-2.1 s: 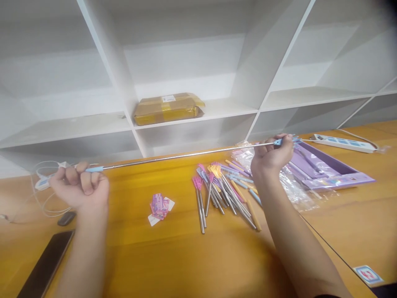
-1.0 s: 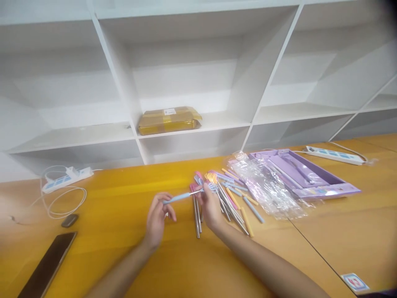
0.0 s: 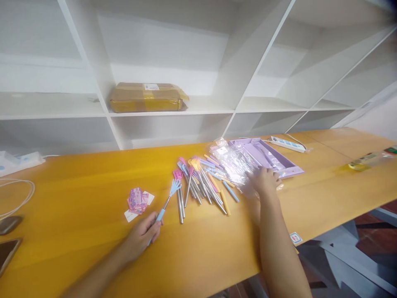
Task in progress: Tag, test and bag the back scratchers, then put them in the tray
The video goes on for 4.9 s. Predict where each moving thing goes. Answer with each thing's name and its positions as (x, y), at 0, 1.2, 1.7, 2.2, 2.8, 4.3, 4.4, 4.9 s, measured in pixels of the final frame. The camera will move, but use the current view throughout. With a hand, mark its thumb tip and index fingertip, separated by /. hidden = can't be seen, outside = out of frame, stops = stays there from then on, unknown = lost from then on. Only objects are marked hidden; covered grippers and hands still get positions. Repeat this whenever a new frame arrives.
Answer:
blue back scratcher: (165, 207) (160, 203) (169, 211) (199, 198) (177, 225) (178, 223) (178, 223) (169, 219)
clear plastic bag: (249, 177) (183, 196) (164, 197) (129, 207) (133, 212) (142, 204) stops
left hand: (161, 221)/(160, 229) (159, 220)/(166, 220) (169, 232)/(173, 237) (144, 220)/(148, 219) (153, 212)/(149, 207) (156, 214)/(157, 212) (157, 216)/(159, 214) (151, 213)/(152, 212)
right hand: (248, 171)/(259, 168) (188, 193)/(187, 201) (175, 205)/(176, 210) (198, 189)/(192, 199) (172, 224)/(172, 236) (174, 219)/(183, 234) (173, 220)/(183, 235) (174, 216)/(173, 214)

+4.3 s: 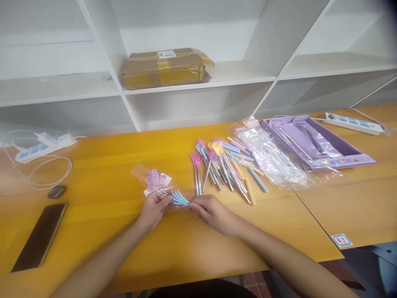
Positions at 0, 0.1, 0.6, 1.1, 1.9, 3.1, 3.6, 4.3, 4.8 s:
blue back scratcher: (195, 206) (195, 206) (185, 200) (176, 192) (174, 202) (171, 197) (167, 198) (166, 191) (169, 191)
clear plastic bag: (158, 185) (159, 186) (157, 184) (143, 183) (134, 197) (148, 183) (163, 197) (164, 194) (166, 187)
left hand: (172, 195)/(173, 193) (173, 197)/(175, 195) (168, 193)/(169, 192) (170, 194)/(173, 196) (175, 205)/(174, 201) (174, 200)/(172, 195) (189, 236)/(183, 231) (173, 200)/(182, 214) (183, 214)/(184, 214)
right hand: (190, 202)/(200, 217) (190, 202)/(199, 217) (190, 199)/(189, 195) (191, 198)/(195, 199) (190, 200)/(196, 204) (192, 215)/(191, 214) (186, 219)/(190, 217) (189, 227)/(187, 225) (188, 221)/(186, 223)

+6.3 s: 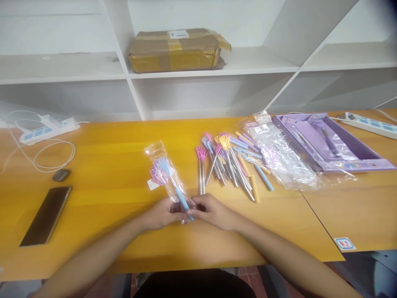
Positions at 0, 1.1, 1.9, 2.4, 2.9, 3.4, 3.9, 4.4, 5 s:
blue back scratcher: (177, 190) (177, 189) (178, 205) (174, 218) (174, 220) (173, 218) (179, 214) (184, 234) (183, 235)
clear plastic bag: (170, 180) (171, 179) (177, 197) (175, 212) (175, 214) (174, 212) (179, 208) (184, 229) (183, 230)
pink paper tag: hidden hidden hidden hidden (163, 170) (165, 162) (200, 176) (186, 196) (190, 190)
left hand: (191, 218)/(194, 208) (189, 213)/(187, 213) (178, 192)/(180, 191) (181, 197)/(179, 200) (181, 199)/(181, 202) (175, 191)/(179, 196) (167, 179)/(172, 186) (179, 186)/(178, 187) (184, 200)/(179, 186)
right hand: (187, 214)/(195, 217) (191, 207)/(191, 220) (195, 230)/(206, 235) (162, 169)/(159, 161) (159, 171)/(156, 166) (161, 161)/(165, 158) (198, 172)/(203, 168) (186, 194)/(187, 192) (188, 192)/(193, 192)

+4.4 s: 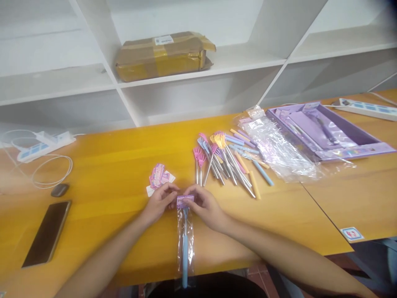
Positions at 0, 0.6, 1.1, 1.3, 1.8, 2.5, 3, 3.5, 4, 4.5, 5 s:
blue back scratcher: (185, 240) (185, 242) (186, 243) (187, 243) (187, 243) (186, 245) (185, 251) (187, 256) (185, 250) stops
clear plastic bag: (185, 235) (186, 236) (186, 237) (187, 237) (187, 237) (186, 239) (185, 244) stops
pink paper tag: (185, 200) (189, 193) (189, 192) (189, 190) (195, 188) (195, 197) (198, 198) (197, 193) (196, 188) (195, 182) (190, 187)
left hand: (177, 191)/(177, 191) (184, 204)/(178, 190) (185, 208)/(179, 189) (186, 208)/(180, 189) (186, 209)/(180, 191) (180, 198)/(183, 198) (181, 202)/(181, 202) (179, 208)/(189, 191) (177, 201)/(182, 184) (172, 200)/(185, 185) (169, 199)/(184, 185)
right hand: (184, 199)/(185, 197) (188, 196)/(192, 196) (187, 194)/(191, 195) (188, 190)/(190, 192) (190, 189)/(188, 182) (182, 198)/(183, 195) (189, 191)/(188, 193) (192, 190)/(189, 174) (207, 177)/(191, 171) (193, 186)/(188, 173) (193, 189)/(186, 179)

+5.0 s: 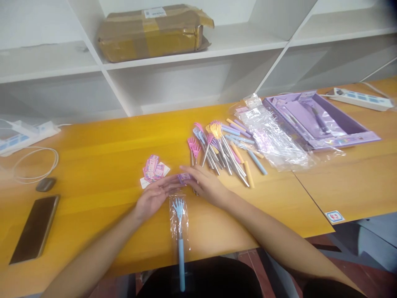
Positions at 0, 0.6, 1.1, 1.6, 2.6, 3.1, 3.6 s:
blue back scratcher: (181, 240) (182, 239) (181, 239) (181, 236) (183, 229) (182, 234) (182, 242)
clear plastic bag: (181, 233) (182, 232) (181, 232) (181, 230) (183, 224) (181, 227) (181, 235)
pink paper tag: (184, 178) (181, 181) (179, 183) (179, 185) (178, 184) (177, 184) (179, 190)
left hand: (163, 191)/(178, 176) (161, 188)/(179, 176) (161, 188)/(180, 175) (160, 187)/(178, 172) (179, 194)/(183, 184) (178, 194)/(182, 184) (179, 193)/(181, 193)
right hand: (188, 180)/(180, 170) (185, 184)/(179, 177) (187, 185)/(178, 179) (189, 182)/(180, 178) (186, 188)/(180, 185) (186, 191)/(182, 190) (176, 195)/(180, 186)

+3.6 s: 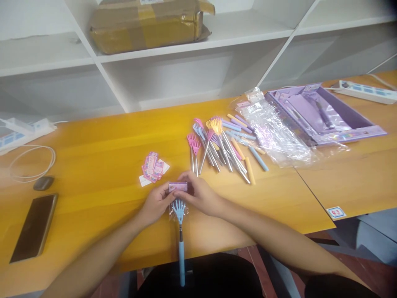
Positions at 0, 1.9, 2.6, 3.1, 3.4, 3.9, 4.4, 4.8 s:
blue back scratcher: (181, 242) hidden (297, 101) stops
clear plastic bag: (181, 234) hidden (295, 99) stops
yellow back scratcher: hidden hidden (229, 147) (229, 147) (257, 129) (245, 153) (230, 145) (187, 175)
yellow handle grip: (250, 171) (250, 171) (250, 171) (250, 171) (250, 171) (250, 171) (234, 175) (178, 199)
left hand: (178, 191)/(180, 191) (166, 179)/(180, 183) (170, 185)/(181, 192) (170, 186)/(180, 193) (170, 186)/(181, 193) (172, 187)/(182, 194) (175, 193)/(183, 195) (181, 200)/(178, 203)

